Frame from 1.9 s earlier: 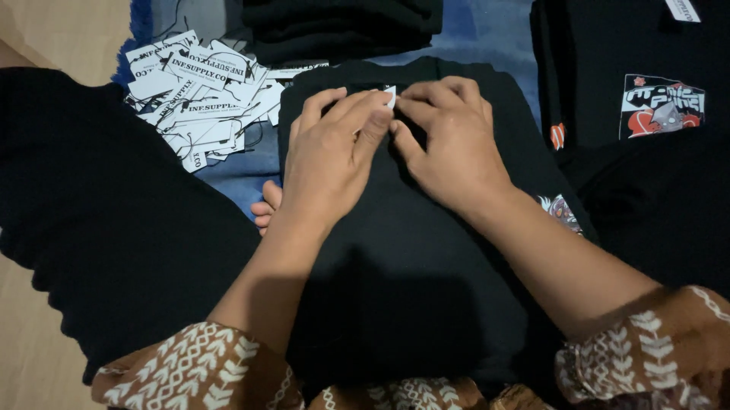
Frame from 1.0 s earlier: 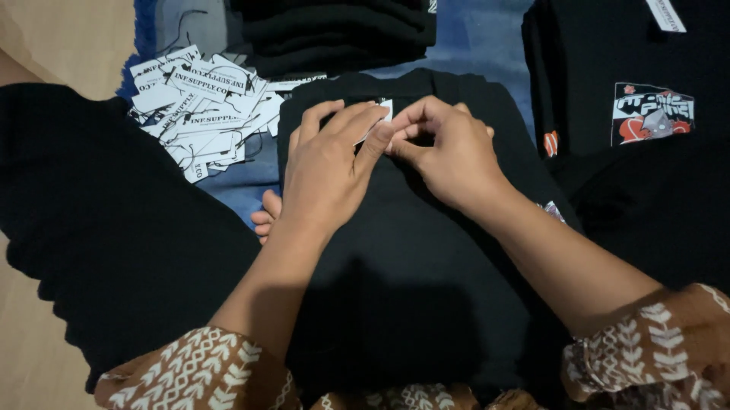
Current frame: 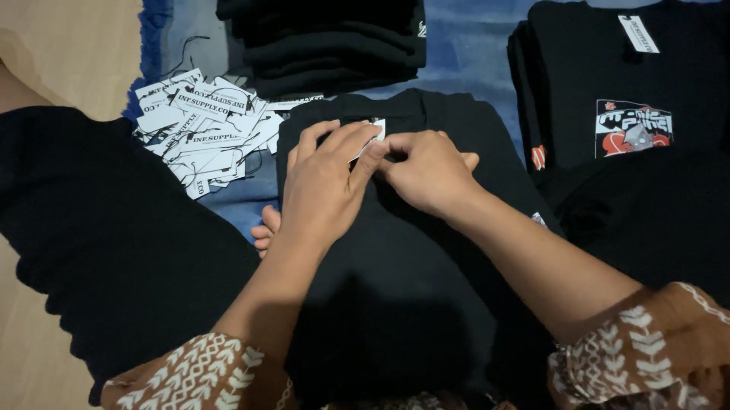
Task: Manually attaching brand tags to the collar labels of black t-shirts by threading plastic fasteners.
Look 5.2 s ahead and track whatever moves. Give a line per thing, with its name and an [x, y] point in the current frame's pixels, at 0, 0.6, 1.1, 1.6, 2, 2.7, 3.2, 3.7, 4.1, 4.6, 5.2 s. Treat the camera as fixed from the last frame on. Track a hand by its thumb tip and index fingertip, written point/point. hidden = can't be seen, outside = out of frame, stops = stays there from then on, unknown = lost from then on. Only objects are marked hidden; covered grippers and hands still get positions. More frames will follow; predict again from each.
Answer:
white INF.SUPPLY.CO brand tag: [372, 138] [380, 145] [380, 156] [376, 147] [376, 147] [376, 140] [373, 120] [371, 119] [371, 119] [371, 139] [377, 149]
left hand: [382, 143]/[380, 131] [377, 139]/[380, 137] [386, 158]/[379, 129] [355, 127]/[342, 106] [351, 126]/[334, 100] [398, 166]/[384, 129] [364, 126]/[380, 120] [350, 123]/[376, 119] [351, 122]/[375, 117] [392, 145]/[378, 128] [380, 155]/[377, 131]
right hand: [374, 161]/[374, 175] [395, 163]/[400, 133] [396, 141]/[407, 121] [413, 130]/[424, 113] [414, 133]/[423, 110] [417, 150]/[404, 128] [412, 153]/[391, 117] [413, 156]/[388, 115] [416, 156]/[387, 124] [419, 156]/[385, 141] [422, 153]/[393, 121]

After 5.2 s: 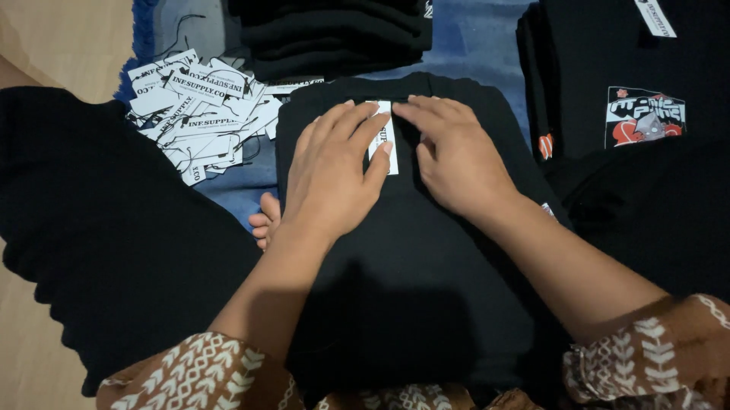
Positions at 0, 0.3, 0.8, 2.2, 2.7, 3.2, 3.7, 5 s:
black t-shirt with small purple and red print: [412, 233] [412, 233] [412, 233] [403, 233] [403, 233] [407, 236] [398, 247] [387, 235]
white INF.SUPPLY.CO brand tag: [383, 138] [380, 136] [380, 136] [371, 138] [370, 139] [376, 141] [363, 158] [345, 135]
left hand: [387, 144]/[383, 120] [385, 132]/[382, 110] [340, 118]/[317, 85] [299, 132]/[262, 113] [307, 132]/[259, 111] [310, 127]/[271, 125] [315, 109]/[276, 112] [279, 143]/[271, 136]
right hand: [430, 142]/[400, 109] [435, 134]/[414, 94] [417, 129]/[431, 90] [468, 114]/[493, 106] [477, 116]/[488, 108] [449, 128]/[472, 110] [487, 125]/[488, 117] [480, 123]/[486, 144]

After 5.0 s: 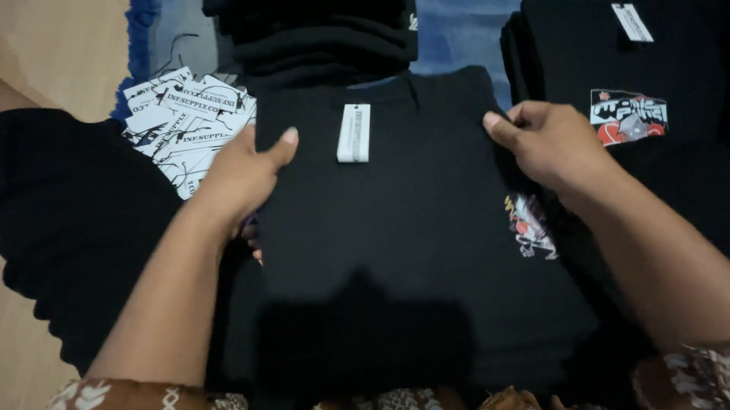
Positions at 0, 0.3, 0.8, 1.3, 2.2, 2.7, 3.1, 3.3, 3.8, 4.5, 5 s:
black t-shirt with small purple and red print: [394, 233] [396, 230] [435, 234] stops
white INF.SUPPLY.CO brand tag: [354, 133] [349, 126] [361, 149] [382, 139] [396, 109] [389, 113] [400, 119] [399, 132] [395, 137] [387, 135] [385, 136]
left hand: [287, 141]/[280, 134] [294, 124]/[261, 134] [325, 134]/[271, 95] [386, 151]/[386, 102] [385, 122]/[390, 101] [383, 123]/[392, 97] [386, 127]/[385, 97] [381, 133]/[401, 108] [438, 164]/[402, 112] [407, 127]/[404, 108] [403, 123]/[405, 112]
right hand: [491, 121]/[497, 143] [466, 127]/[512, 131] [480, 128]/[516, 93] [442, 143]/[434, 110] [451, 142]/[422, 108] [456, 141]/[413, 108] [455, 141]/[413, 122] [454, 141]/[414, 125] [448, 149]/[411, 134] [396, 155]/[405, 148] [387, 156]/[394, 161]

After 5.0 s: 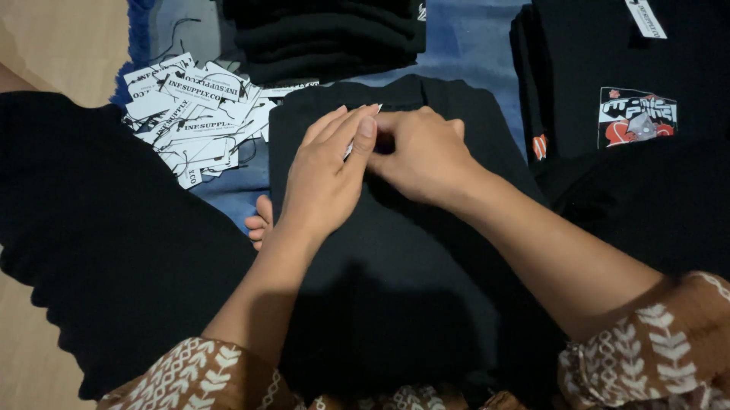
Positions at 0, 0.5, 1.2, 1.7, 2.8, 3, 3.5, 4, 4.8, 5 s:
white INF.SUPPLY.CO brand tag: [357, 136] [354, 133] [365, 136] [371, 145] [360, 142] [360, 142] [361, 142] [356, 145] stops
left hand: [371, 122]/[376, 110] [359, 119]/[372, 108] [385, 128]/[377, 113] [372, 161]/[372, 117] [291, 128]/[271, 116] [290, 139]/[259, 123] [294, 129]/[271, 139] [290, 135]/[269, 134] [296, 122]/[271, 117] [293, 123]/[268, 118]
right hand: [360, 155]/[368, 160] [366, 159]/[364, 150] [381, 139]/[384, 140] [425, 133]/[400, 114] [429, 128]/[419, 99] [451, 111]/[449, 88] [462, 123]/[492, 100] [429, 161]/[419, 140] [453, 124]/[504, 87] [459, 122]/[529, 82]

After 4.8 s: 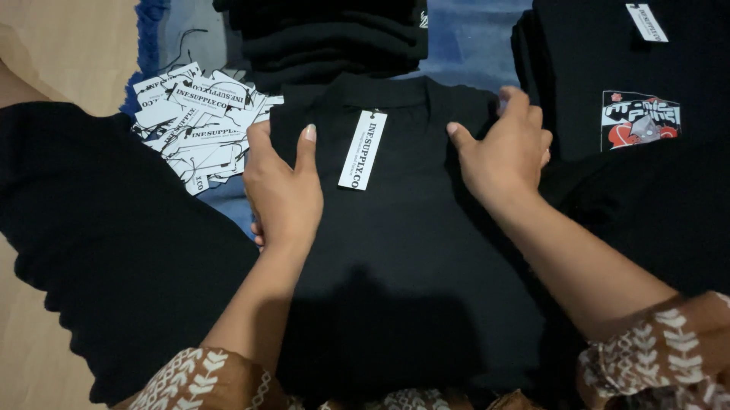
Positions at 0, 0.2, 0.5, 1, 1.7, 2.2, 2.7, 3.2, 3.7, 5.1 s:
black t-shirt with small purple and red print: [404, 241] [402, 242] [403, 244] [398, 245] [398, 250] [398, 235] [405, 203] [525, 157] [577, 148] [555, 62]
white INF.SUPPLY.CO brand tag: [363, 150] [359, 151] [359, 153] [353, 154] [346, 152] [353, 143] [362, 113] [487, 63] [567, 33] outside
left hand: [303, 131]/[279, 127] [300, 132]/[276, 128] [311, 137]/[280, 142] [290, 143]/[262, 147] [283, 160]/[275, 183] [291, 151]/[259, 141] [302, 156]/[319, 142] [436, 105]/[453, 82] [514, 89]/[537, 43] [523, 178]/[503, 118]
right hand: [456, 132]/[506, 95] [462, 130]/[531, 90] [445, 131]/[476, 122] [472, 118]/[504, 117] [468, 140]/[501, 142] [477, 150]/[495, 148] [496, 142]/[501, 119] [679, 104]/[705, 92] outside [654, 189]/[676, 158]

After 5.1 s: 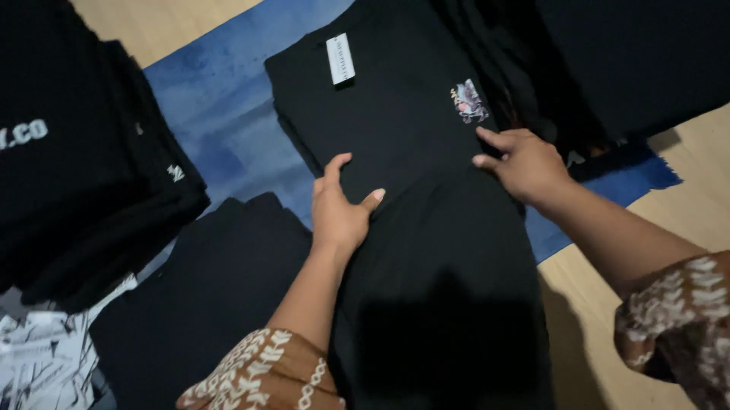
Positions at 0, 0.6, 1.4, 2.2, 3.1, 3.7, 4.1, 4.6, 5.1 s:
black t-shirt with small purple and red print: [382, 102] [401, 117] [442, 108] stops
white INF.SUPPLY.CO brand tag: [340, 59] [363, 76] [404, 74] [404, 74] [404, 74] [404, 74] hidden hidden hidden
white INF.SUPPLY.CO brand tag: hidden hidden hidden [171, 252] [179, 254] [215, 234] [233, 203] [257, 205] [253, 239]
left hand: [380, 194]/[347, 158] [357, 206]/[352, 193] [265, 231]/[259, 218] [232, 231]/[236, 227] [196, 273]/[198, 274] [274, 222]/[273, 226] [274, 217]/[275, 222] [268, 212]/[264, 226] [191, 233]/[210, 239]
right hand: [476, 162]/[481, 135] [482, 158]/[490, 154] [289, 215]/[290, 197] [280, 226]/[267, 213] [279, 227]/[270, 213] [281, 230]/[261, 205] [283, 226]/[271, 208] [293, 185]/[291, 185] [279, 218]/[287, 223]

